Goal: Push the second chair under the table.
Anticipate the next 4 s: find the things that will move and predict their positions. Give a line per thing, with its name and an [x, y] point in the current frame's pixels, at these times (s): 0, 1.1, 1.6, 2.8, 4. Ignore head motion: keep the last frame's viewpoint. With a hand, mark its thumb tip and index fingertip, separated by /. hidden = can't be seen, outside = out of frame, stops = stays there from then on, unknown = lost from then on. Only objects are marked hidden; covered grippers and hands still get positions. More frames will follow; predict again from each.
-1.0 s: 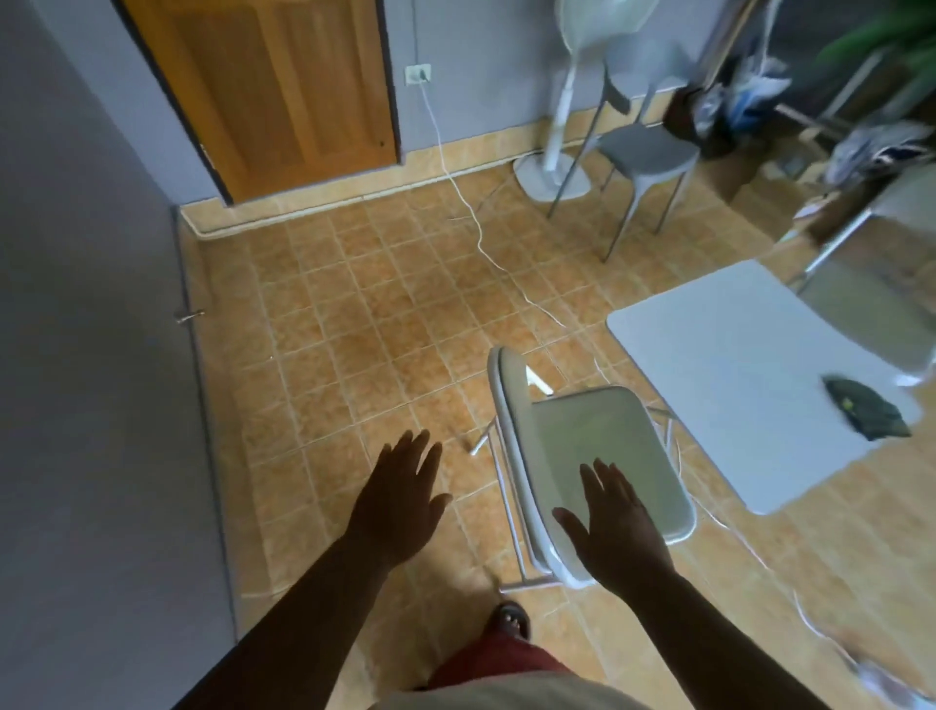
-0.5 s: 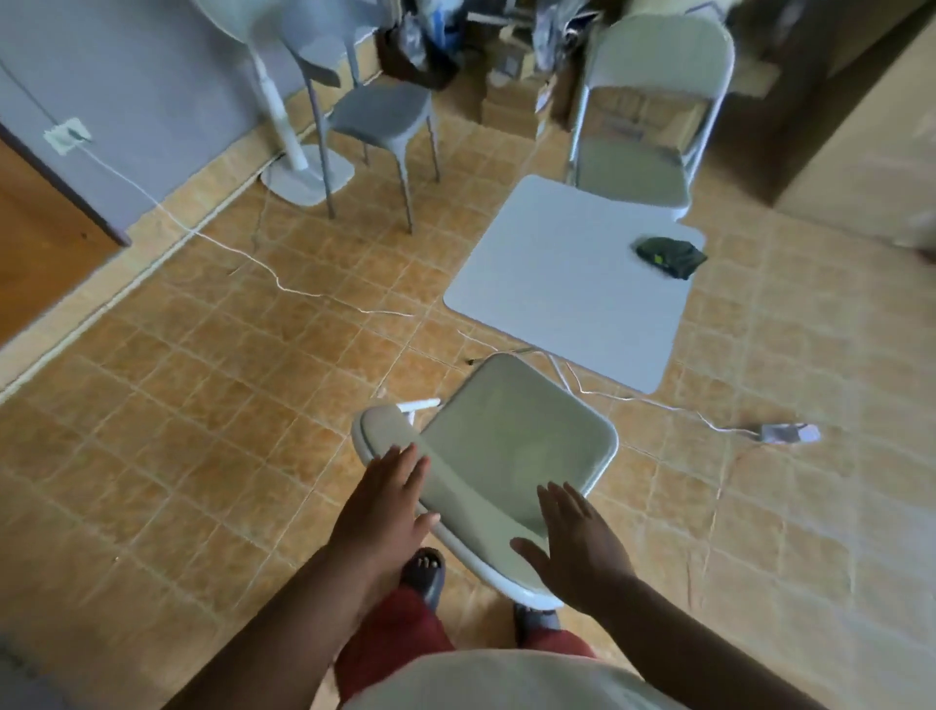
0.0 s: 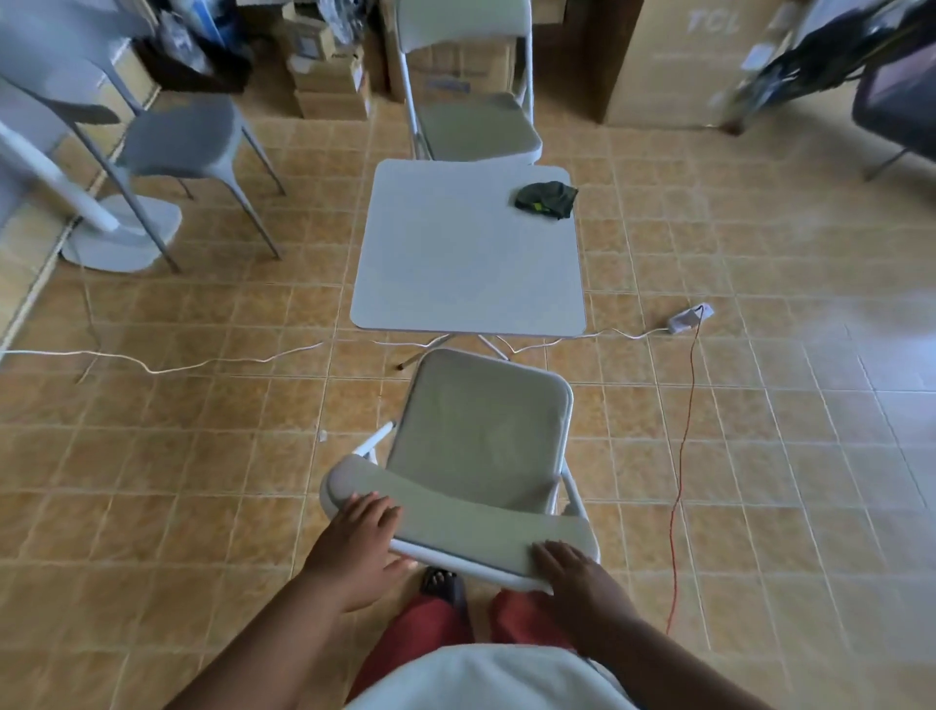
white folding chair with grey-green padding: [471, 461] [471, 402] [474, 357] stops
left hand: [417, 557]/[401, 504] [436, 453]/[422, 430] [510, 425]/[487, 387] [755, 136]/[726, 106] outside
right hand: [532, 605]/[535, 568] [550, 464]/[548, 427] [618, 421]/[634, 378] [895, 94]/[923, 70] outside

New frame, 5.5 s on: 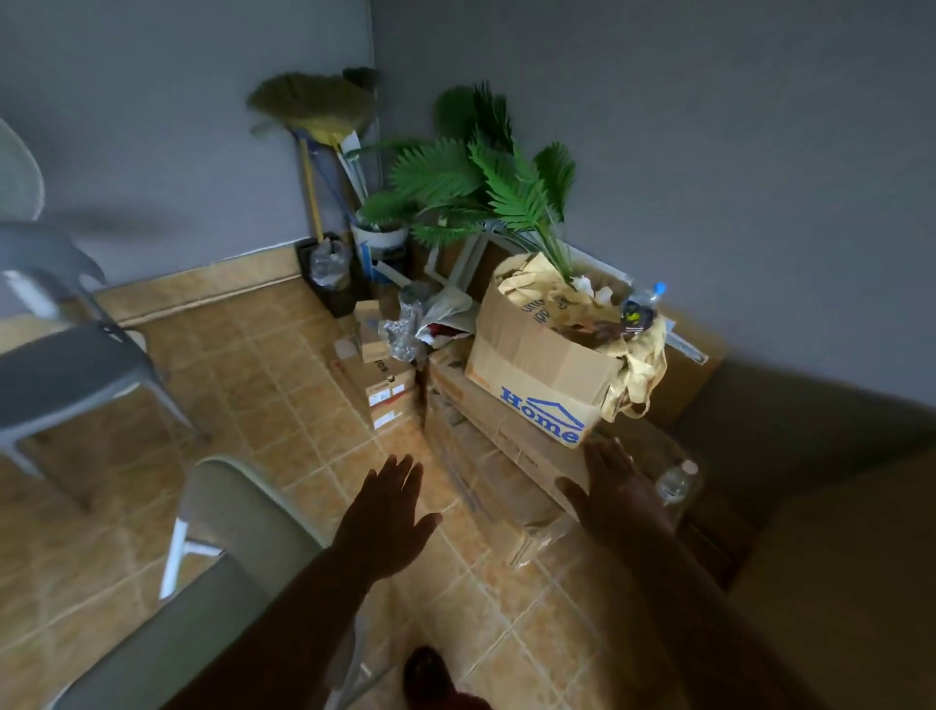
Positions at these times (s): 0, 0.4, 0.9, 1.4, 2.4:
white folding chair with grey-green padding: [216, 586] [216, 586] [216, 586] [237, 634] [184, 704]
left hand: [436, 510]/[415, 454] [364, 411]/[332, 384] [229, 483]/[168, 509] [321, 528]/[288, 584] [289, 658]/[245, 694]
right hand: [558, 475]/[587, 436] [438, 355]/[455, 334] [250, 404]/[227, 380] [263, 484]/[215, 497] [238, 561]/[221, 550]

